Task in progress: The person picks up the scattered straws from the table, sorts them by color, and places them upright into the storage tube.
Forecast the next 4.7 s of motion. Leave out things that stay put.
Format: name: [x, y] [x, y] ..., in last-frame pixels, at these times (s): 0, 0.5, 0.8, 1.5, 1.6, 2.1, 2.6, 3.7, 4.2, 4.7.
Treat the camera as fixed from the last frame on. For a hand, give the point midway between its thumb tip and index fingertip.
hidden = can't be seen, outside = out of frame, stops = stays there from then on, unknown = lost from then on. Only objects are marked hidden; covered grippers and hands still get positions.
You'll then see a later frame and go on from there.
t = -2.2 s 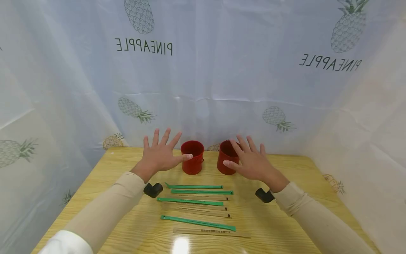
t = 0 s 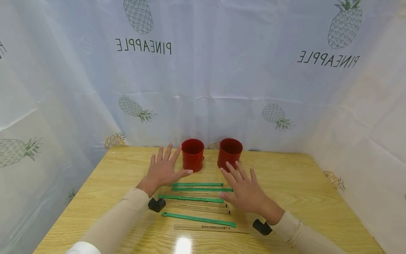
left hand: [184, 160] [184, 162] [184, 161] [184, 154] [184, 152] [184, 147] stops
right hand: [220, 183] [217, 191] [216, 192] unknown

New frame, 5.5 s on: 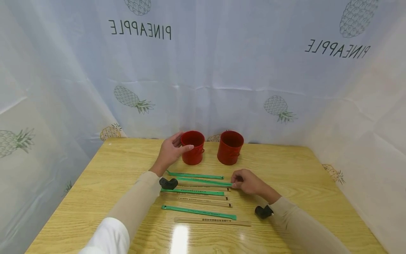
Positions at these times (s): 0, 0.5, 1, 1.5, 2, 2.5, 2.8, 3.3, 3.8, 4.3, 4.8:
green wrapped straw: [204, 181] [216, 171] [227, 145] [220, 129] [206, 112] [194, 113] [192, 116] [186, 134] stops
right hand: [233, 187] [243, 186] [234, 176] [220, 160] [204, 142] [193, 138] [192, 140] [194, 138] [201, 146] [210, 161] [217, 172]

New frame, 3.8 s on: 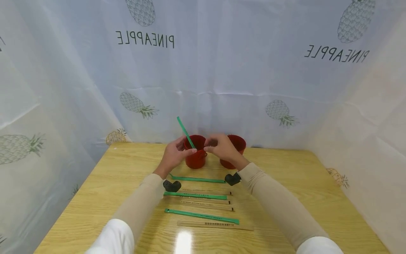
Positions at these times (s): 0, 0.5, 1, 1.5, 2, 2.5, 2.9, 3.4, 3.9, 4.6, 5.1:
green wrapped straw: [198, 179] [198, 179] [198, 179] [198, 179] [198, 180] [199, 185] [204, 184] [209, 173] [212, 155] [208, 132] [203, 121]
right hand: [203, 149] [212, 164] [220, 175] [219, 179] [219, 183] [221, 185] [229, 187] [231, 184] [224, 178] [211, 158] [205, 147]

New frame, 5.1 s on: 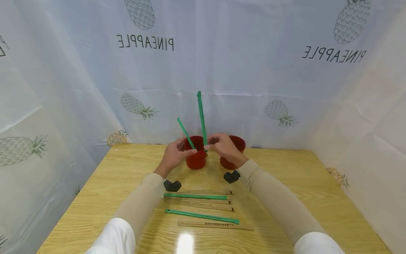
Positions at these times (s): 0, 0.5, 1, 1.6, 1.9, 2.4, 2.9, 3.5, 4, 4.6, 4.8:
green wrapped straw: [202, 122] [194, 118] [193, 122] [192, 138] stops
green wrapped straw: [195, 197] [195, 197] [195, 197] [195, 197] [195, 197] [195, 197] [195, 197] [194, 198] [193, 202] [203, 178] [205, 164]
right hand: [204, 147] [197, 141] [197, 143] [198, 142] [199, 149] [210, 185] [212, 197] [214, 200] [216, 205] [222, 192] [219, 185]

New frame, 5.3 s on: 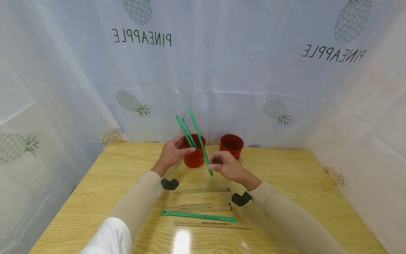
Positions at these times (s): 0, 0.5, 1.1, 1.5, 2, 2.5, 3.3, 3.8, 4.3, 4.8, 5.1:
green wrapped straw: [201, 143] [200, 127] [195, 117] [196, 120] [195, 122] [190, 133] stops
right hand: [208, 169] [204, 153] [197, 138] [198, 137] [197, 137] [198, 138] [202, 164] [211, 201] [216, 218] [218, 222] [220, 222]

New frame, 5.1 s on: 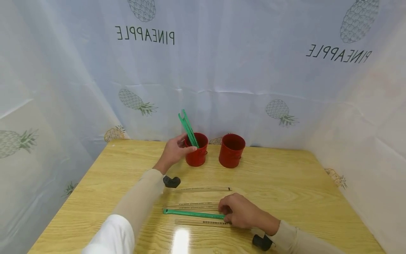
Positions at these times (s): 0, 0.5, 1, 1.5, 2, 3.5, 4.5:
green wrapped straw: [200, 214] [201, 220] [199, 225] [205, 216] [213, 173] [202, 114] [194, 132]
right hand: [221, 222] [226, 223] [229, 225] [234, 220] [228, 196] [202, 138] [201, 139]

